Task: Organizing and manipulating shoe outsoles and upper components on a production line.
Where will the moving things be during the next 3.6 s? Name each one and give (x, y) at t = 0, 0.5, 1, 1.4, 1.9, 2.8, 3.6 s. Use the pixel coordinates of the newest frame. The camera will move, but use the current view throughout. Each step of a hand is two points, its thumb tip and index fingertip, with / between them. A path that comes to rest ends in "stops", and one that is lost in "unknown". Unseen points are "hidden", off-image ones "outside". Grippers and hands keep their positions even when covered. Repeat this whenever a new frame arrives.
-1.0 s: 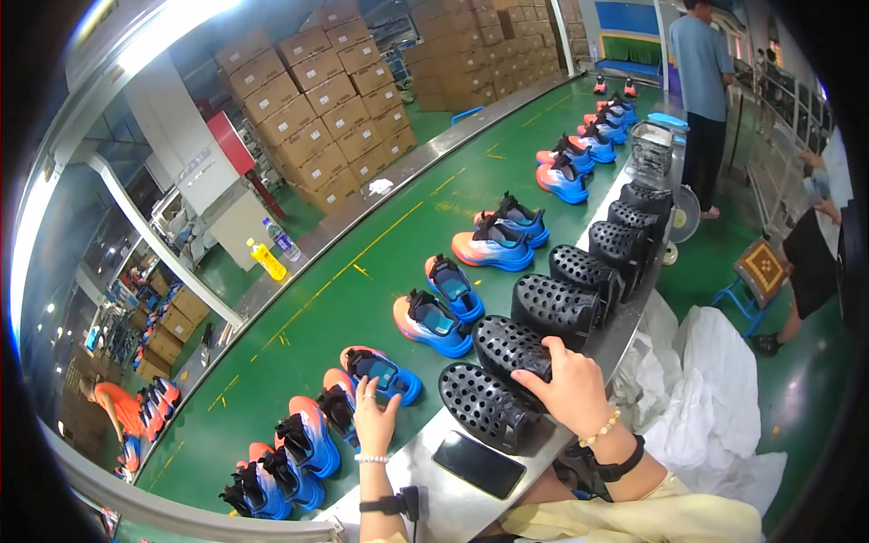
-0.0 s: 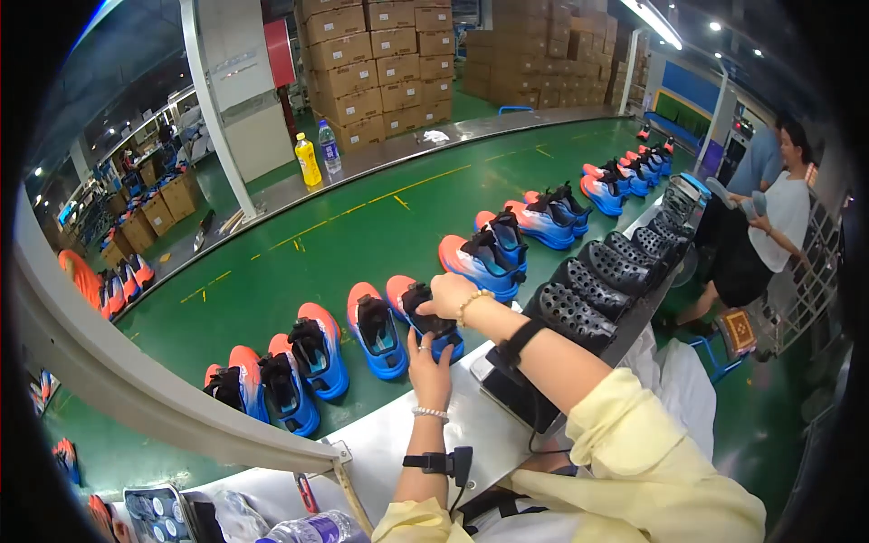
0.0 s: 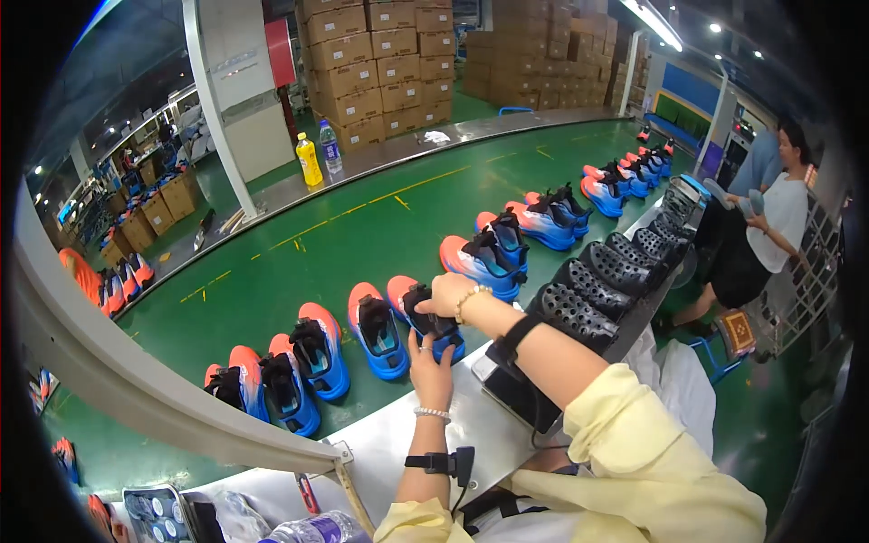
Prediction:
coral and blue sneaker: (422, 315) (418, 316) (412, 315) (410, 316) (395, 312) (385, 324) (385, 324)
coral and blue sneaker: (479, 267) (479, 267) (479, 267) (479, 267) (479, 267) (436, 299) (439, 306)
black perforated shoe insert: (577, 315) (577, 315) (577, 315) (577, 315) (577, 315) (577, 300) (446, 296)
left hand: (451, 348)/(438, 333) (448, 350)/(434, 338) (446, 349)/(429, 337) (445, 350)/(431, 340) (417, 345)/(400, 328) (468, 323)/(454, 313) (470, 333)/(443, 318)
right hand: (417, 307)/(445, 292) (425, 323)/(433, 312) (418, 315)/(424, 316) (406, 313)/(421, 310) (435, 344)/(449, 328) (581, 322)/(611, 311) (445, 303)/(460, 291)

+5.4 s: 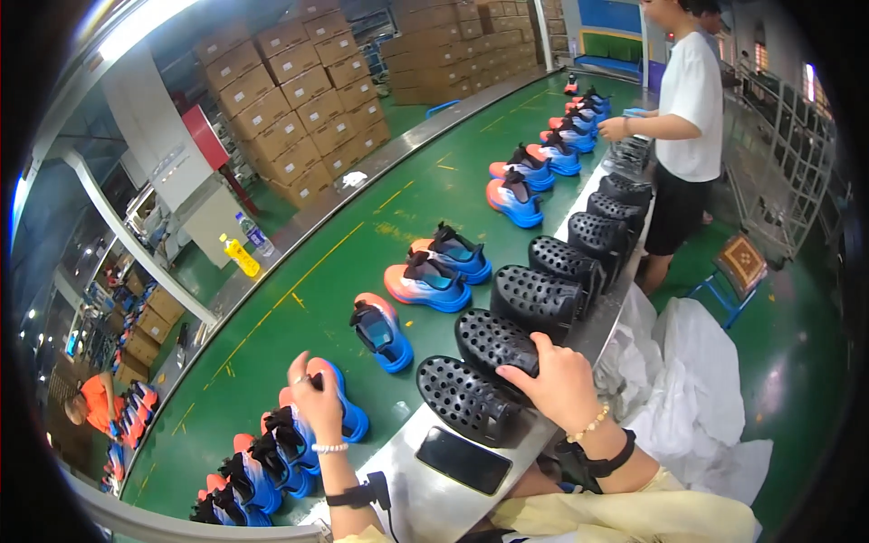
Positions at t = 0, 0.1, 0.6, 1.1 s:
coral and blue sneaker: (382, 333) (382, 333) (359, 386) (347, 392)
black perforated shoe insert: (497, 345) (496, 345) (385, 389) (341, 391)
left hand: (329, 374)/(305, 356) (372, 365)/(351, 342) (387, 409)/(372, 399) (385, 417)/(365, 406)
right hand: (503, 373)/(538, 337) (500, 370)/(537, 338) (406, 426)/(440, 391) (334, 399)/(350, 374)

